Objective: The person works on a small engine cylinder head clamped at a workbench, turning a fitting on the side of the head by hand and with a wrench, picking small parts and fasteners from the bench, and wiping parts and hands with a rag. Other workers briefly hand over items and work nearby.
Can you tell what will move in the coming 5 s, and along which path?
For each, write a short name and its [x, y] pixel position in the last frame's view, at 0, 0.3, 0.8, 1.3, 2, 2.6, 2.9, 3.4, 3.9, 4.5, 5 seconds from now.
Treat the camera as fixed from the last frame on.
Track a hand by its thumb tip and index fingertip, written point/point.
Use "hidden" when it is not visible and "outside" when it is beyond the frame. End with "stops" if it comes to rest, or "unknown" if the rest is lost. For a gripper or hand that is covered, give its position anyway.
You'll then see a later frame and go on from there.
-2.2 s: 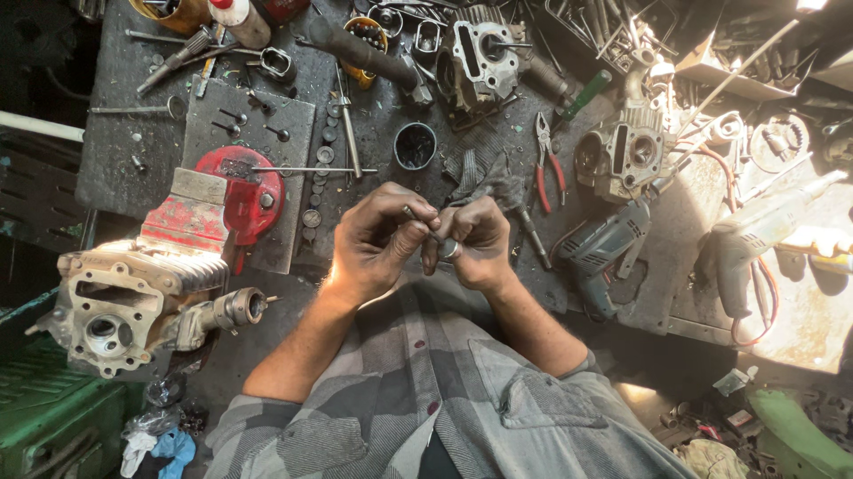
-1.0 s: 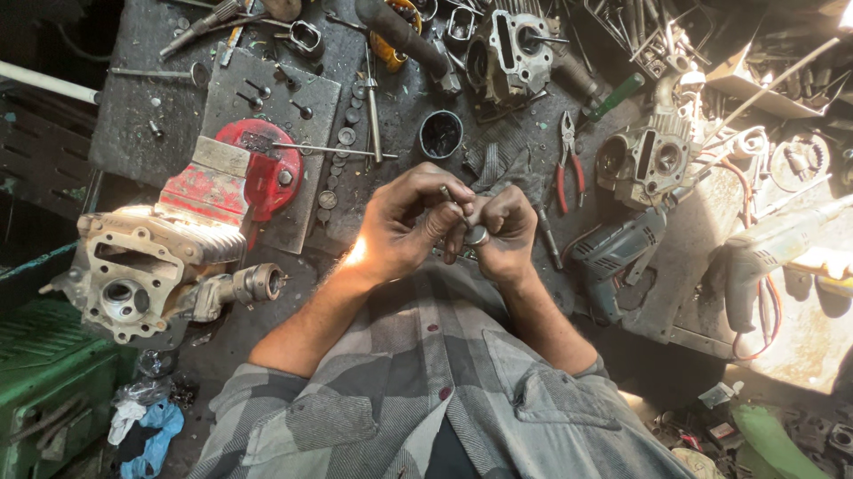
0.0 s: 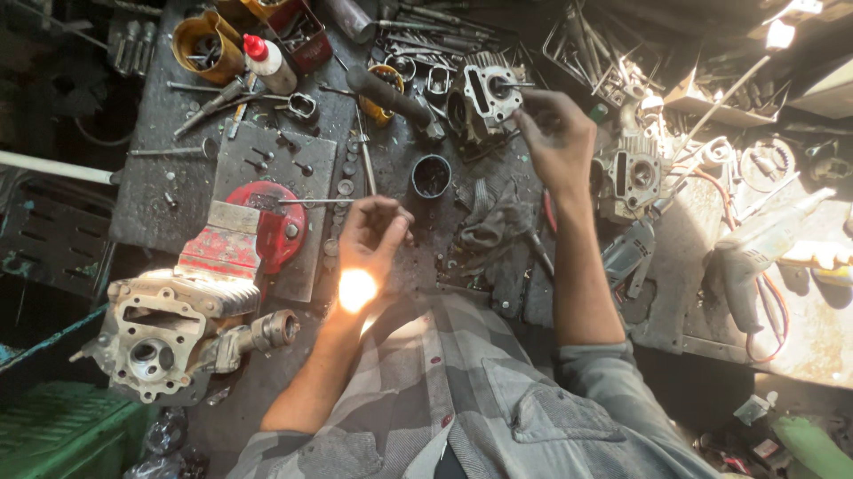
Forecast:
steel engine valve: hidden hidden hidden hidden [529, 97] hidden hidden hidden hidden [423, 238] [425, 248]
left hand: [403, 223]/[393, 207] [404, 236]/[396, 212] [394, 239]/[389, 215] [413, 244]/[411, 224] [415, 246]/[417, 224] [414, 246]/[420, 230] [415, 248]/[420, 232] [419, 249]/[425, 235] [401, 222]/[402, 190] [393, 234]/[393, 210] [394, 241]/[395, 221]
right hand: [512, 117]/[520, 100] [518, 84]/[533, 78] [512, 107]/[542, 70] [497, 106]/[504, 91] [537, 102]/[559, 83] [507, 96]/[514, 85] [514, 115]/[517, 90] [522, 88]/[523, 78] [449, 192]/[469, 174] [430, 253]/[463, 250] [437, 265]/[468, 266]

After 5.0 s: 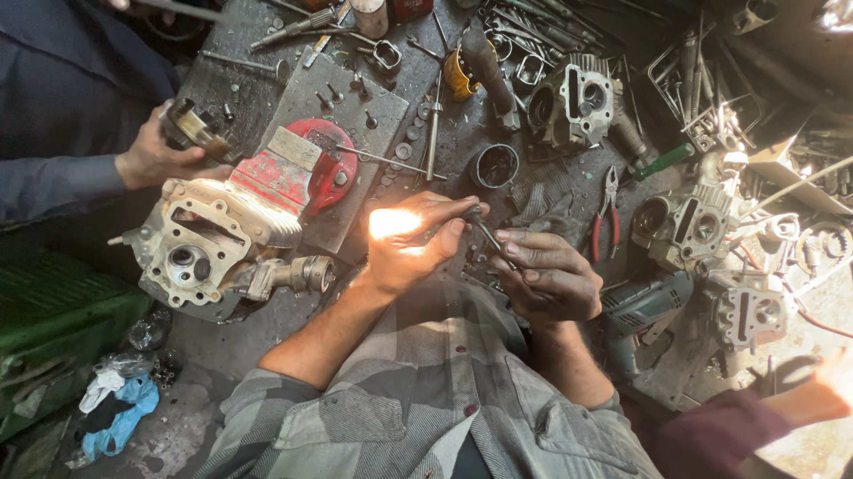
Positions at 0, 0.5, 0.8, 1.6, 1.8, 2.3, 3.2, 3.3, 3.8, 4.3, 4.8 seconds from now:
steel engine valve: [490, 238] [483, 241] [479, 244] [474, 250] [474, 250] [477, 255] [482, 226] [486, 219] hidden hidden hidden
left hand: [462, 222]/[469, 201] [457, 228]/[464, 192] [459, 230]/[469, 200] [468, 239]/[482, 228] [470, 239]/[480, 228] [458, 233]/[467, 224] [467, 235]/[468, 220] [468, 237]/[470, 217] [458, 237]/[464, 210] [456, 237]/[464, 214] [468, 267]/[477, 245]
right hand: [496, 259]/[532, 269] [488, 269]/[526, 286] [484, 278]/[523, 297] [460, 304]/[476, 313] [462, 309]/[477, 313] [472, 303]/[499, 315] [488, 235]/[509, 230] [489, 230]/[512, 215] [645, 105]/[656, 100] [622, 149]/[651, 123] [527, 200]/[543, 186]

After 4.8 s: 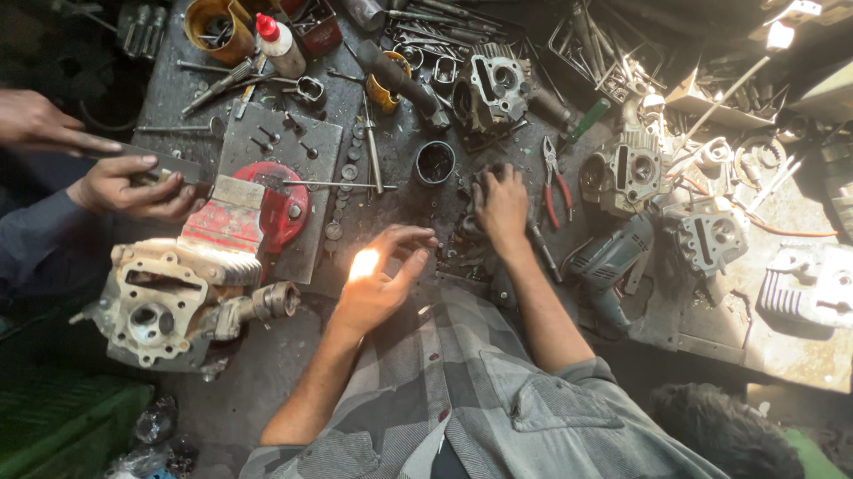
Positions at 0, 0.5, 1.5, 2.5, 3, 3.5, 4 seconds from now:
left hand: [425, 255]/[428, 232] [444, 301]/[444, 279] [310, 337]/[313, 321] [308, 276]/[331, 254] unknown
right hand: [478, 187]/[488, 170] [491, 204]/[490, 178] [316, 296]/[311, 274] [315, 255]/[321, 231] [308, 238]/[333, 202] [314, 243]/[324, 215] [306, 254]/[317, 224]

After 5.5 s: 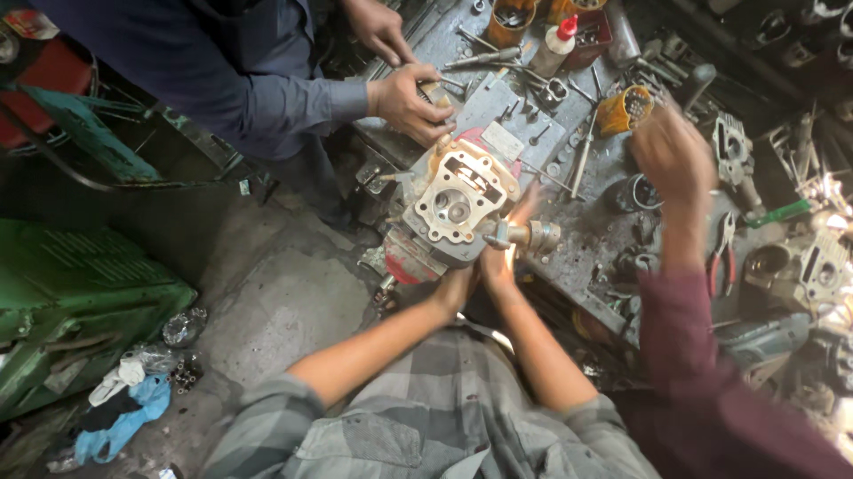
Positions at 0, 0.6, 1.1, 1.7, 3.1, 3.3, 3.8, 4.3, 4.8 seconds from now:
right hand: [482, 219]/[525, 196] [479, 232]/[496, 212] [479, 238]/[472, 235] [478, 236]/[504, 212] [478, 238]/[480, 227] [478, 245]/[478, 235] [471, 247]/[470, 238] [472, 246]/[465, 237] [475, 227]/[534, 207]

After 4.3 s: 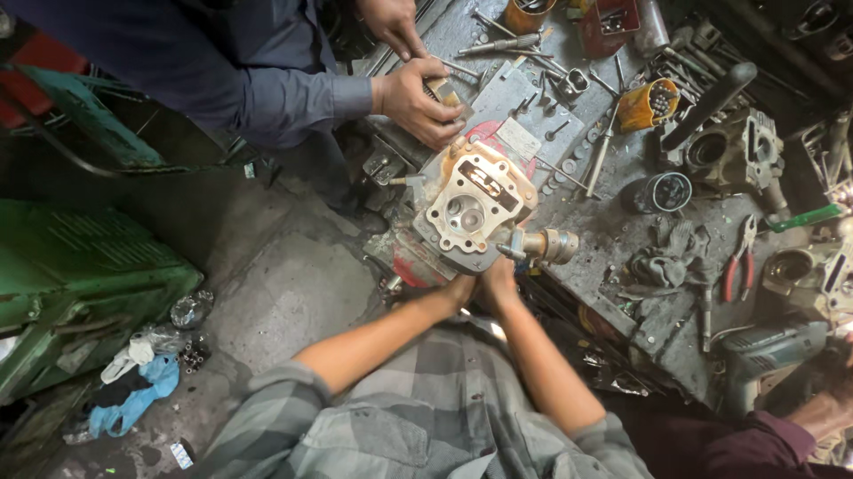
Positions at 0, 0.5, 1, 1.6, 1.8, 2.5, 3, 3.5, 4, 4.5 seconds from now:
right hand: [481, 242]/[474, 232] [485, 223]/[548, 205] [489, 225]/[525, 209] [490, 226]/[523, 211] [504, 217]/[546, 201] [472, 234]/[471, 226] [462, 277]/[466, 251] [444, 279]/[447, 267] [479, 319]/[480, 320] [560, 251]/[550, 244]

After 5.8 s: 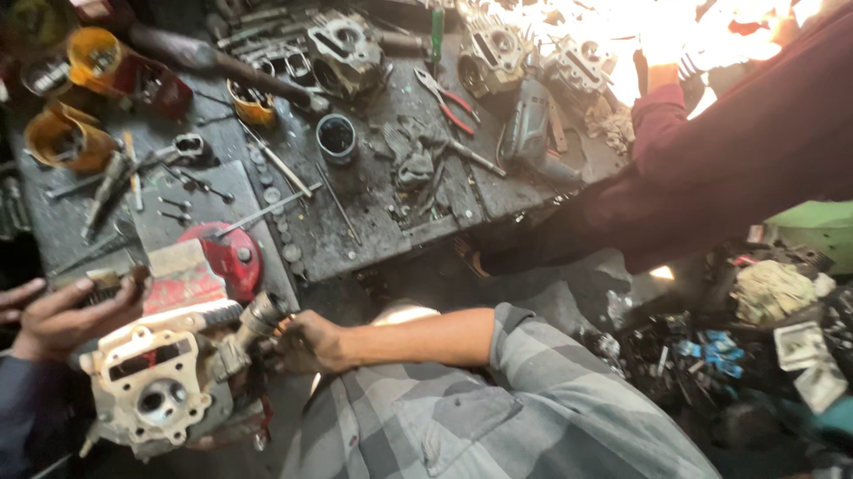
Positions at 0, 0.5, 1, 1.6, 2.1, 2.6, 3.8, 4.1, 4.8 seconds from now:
steel engine valve: hidden hidden hidden outside [344, 411] [424, 323] hidden hidden hidden
grey cloth rag: [413, 157] [413, 157] [413, 157] [459, 240] [374, 321] [490, 255] [544, 263] [529, 246] [535, 232]
right hand: [269, 328]/[257, 336] [396, 191]/[398, 178] [425, 133]/[433, 123] [445, 238]/[441, 241] [389, 331]/[378, 335] [494, 266]/[478, 263] [574, 216]/[555, 218] [575, 211]/[552, 210] [593, 228]/[560, 209]

